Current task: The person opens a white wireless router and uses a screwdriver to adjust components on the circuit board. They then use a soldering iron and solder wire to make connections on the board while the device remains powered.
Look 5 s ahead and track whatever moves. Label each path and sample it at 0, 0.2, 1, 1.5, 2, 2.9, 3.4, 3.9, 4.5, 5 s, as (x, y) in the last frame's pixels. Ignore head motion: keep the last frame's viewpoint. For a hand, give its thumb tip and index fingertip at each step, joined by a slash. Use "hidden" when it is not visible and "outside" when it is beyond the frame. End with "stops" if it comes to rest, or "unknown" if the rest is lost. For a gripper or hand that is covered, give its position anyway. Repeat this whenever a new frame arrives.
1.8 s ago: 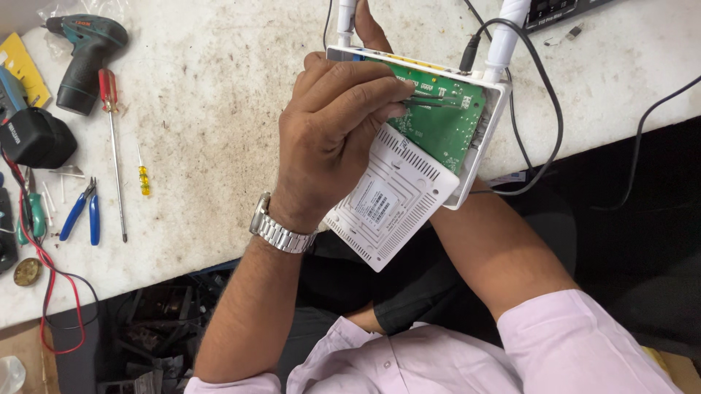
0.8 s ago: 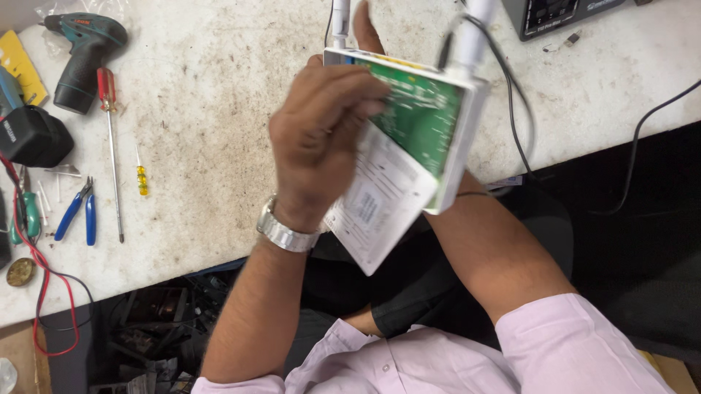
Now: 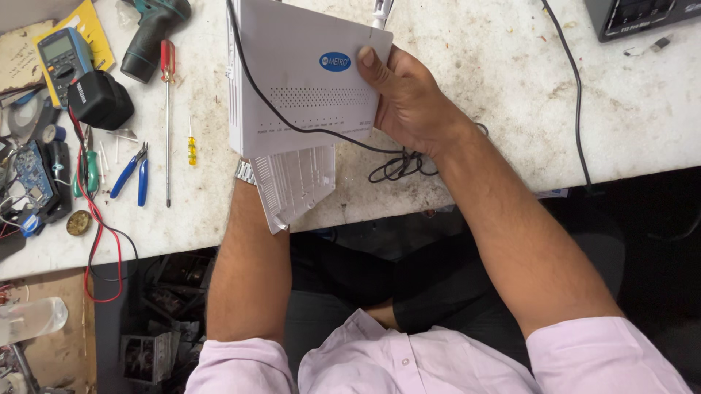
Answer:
white wireless router: (307, 88) (308, 87) (389, 105) (488, 129) (489, 133) (486, 130) (475, 127) (481, 132) stops
black tweezers: hidden hidden (341, 47) (504, 128) (506, 109) (498, 106) (407, 106) (485, 115) stops
left hand: (280, 35)/(281, 23) (284, 36)/(285, 21) (341, 68)/(339, 49) (490, 142)/(496, 118) (492, 123)/(492, 103) (483, 114)/(486, 100) (420, 121)/(414, 106) (475, 127)/(477, 106) stops
right hand: (368, 55)/(333, 53) (368, 57)/(333, 55) outside/(380, 64) (451, 18)/(408, 88) (469, 28)/(421, 98) (497, 10)/(446, 87) (467, 12)/(426, 92) (489, 15)/(418, 66) (515, 21)/(427, 69) (509, 20)/(415, 65)

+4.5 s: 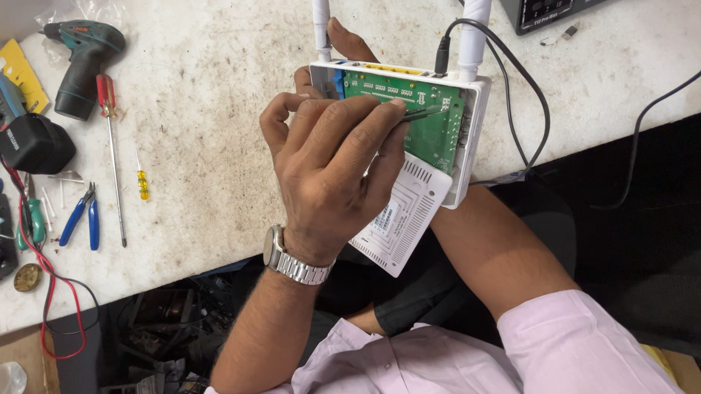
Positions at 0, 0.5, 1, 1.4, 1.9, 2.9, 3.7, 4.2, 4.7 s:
white wireless router: (412, 136) (410, 135) (396, 137) (261, 126) (247, 114) (278, 63) (281, 86) (280, 98) (275, 104)
black tweezers: (410, 116) (408, 116) (385, 112) hidden hidden (221, 170) (219, 150) (234, 178) (251, 190)
left hand: (405, 126)/(398, 108) (404, 126)/(397, 109) (375, 117)/(369, 106) (197, 108)/(193, 91) (194, 117)/(201, 102) (227, 155)/(209, 114) (181, 165)/(200, 155) (248, 172)/(242, 155) (268, 173)/(256, 161)
right hand: (424, 26)/(352, 78) (419, 25)/(340, 75) (384, 26)/(308, 73) (317, 70)/(281, 83) (329, 43)/(287, 63) (332, 30)/(294, 44) (305, 44)/(296, 49) (285, 91)/(289, 70) (283, 91)/(285, 75)

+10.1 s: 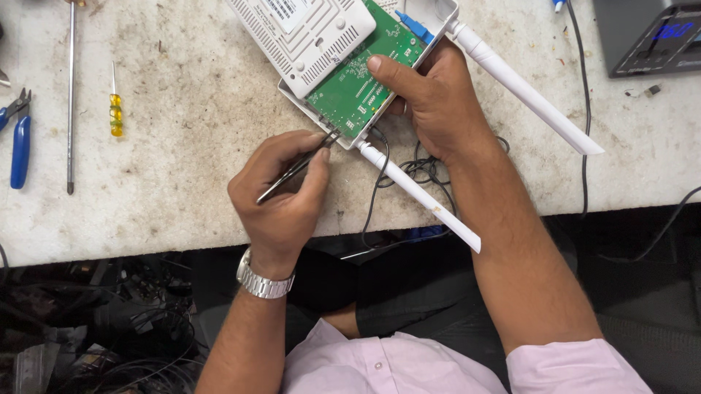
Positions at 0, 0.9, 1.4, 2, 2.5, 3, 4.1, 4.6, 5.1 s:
white wireless router: (352, 63) (355, 64) (354, 64) (355, 64) (353, 65) (350, 65) (328, 125) stops
black tweezers: (296, 170) (300, 168) (301, 169) (302, 168) (303, 167) (244, 158) (170, 172) stops
left hand: (320, 152)/(313, 138) (323, 152)/(319, 137) (326, 150)/(320, 134) (324, 151)/(321, 137) (325, 151)/(322, 136) (231, 148)/(233, 137) (392, 219)/(392, 212) (560, 242)/(570, 204) outside
right hand: (374, 63)/(371, 43) (374, 65)/(372, 52) (377, 65)/(372, 52) (376, 65)/(374, 49) (376, 65)/(372, 51) (376, 54)/(368, 39) outside outside outside

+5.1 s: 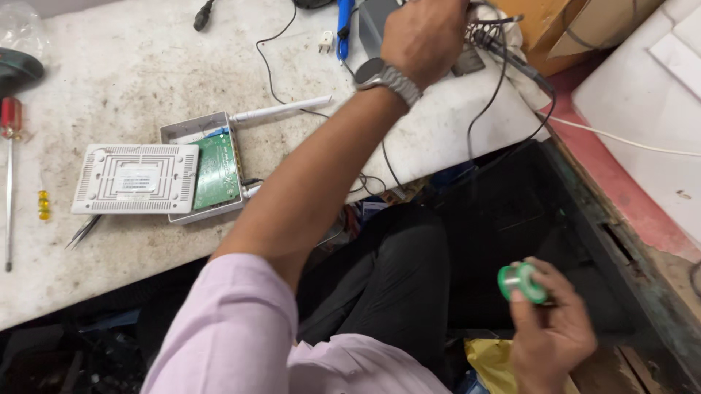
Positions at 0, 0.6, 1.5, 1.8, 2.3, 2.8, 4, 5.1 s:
green solder wire spool: (524, 283) (383, 244) (271, 237) (301, 137) (275, 155) (281, 158) (280, 162) (277, 154)
soldering iron with green grip: hidden (271, 233) (108, 251) (119, 236) (171, 221) (174, 221) (182, 215) (150, 208)
left hand: (466, 9)/(461, 3) (323, 273)/(304, 252) (180, 260)/(148, 272) (154, 250)/(126, 246) (176, 238)/(162, 218) (177, 246)/(174, 221) (192, 239)/(185, 221) (158, 223)/(143, 203)
right hand: (513, 274)/(530, 258) (384, 264)/(407, 235) (268, 255)/(266, 223) (270, 170)/(278, 139) (254, 172)/(257, 147) (258, 174)/(260, 155) (260, 179)/(258, 160) (247, 153)/(251, 143)

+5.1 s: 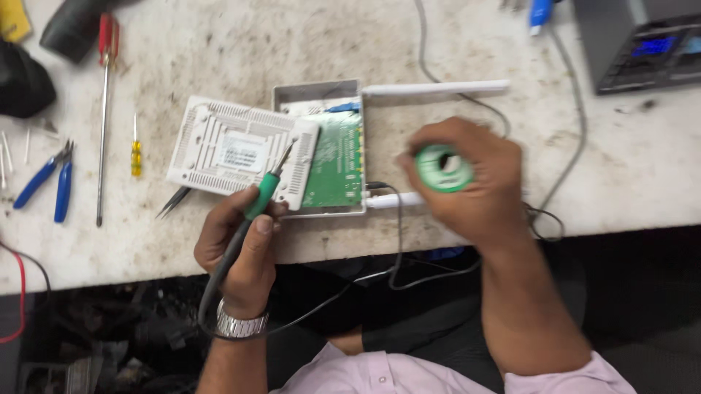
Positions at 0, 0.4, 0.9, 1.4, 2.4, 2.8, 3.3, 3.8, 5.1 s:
green solder wire spool: (444, 169) (430, 164) (440, 181) (444, 177) (456, 182) (462, 255) outside outside outside
soldering iron with green grip: (261, 199) (269, 194) (281, 235) (276, 232) (270, 226) (266, 226) (377, 373) outside outside
left hand: (267, 221)/(252, 190) (260, 205)/(262, 182) (279, 244)/(277, 227) (275, 242)/(273, 222) (251, 230)/(253, 216) (264, 273)/(256, 239) (309, 385)/(297, 357) outside outside
right hand: (398, 156)/(411, 145) (386, 164)/(397, 153) (395, 193)/(400, 178) (392, 179)/(403, 169) (407, 179)/(422, 169) (407, 270)/(396, 259) outside/(362, 393) outside outside

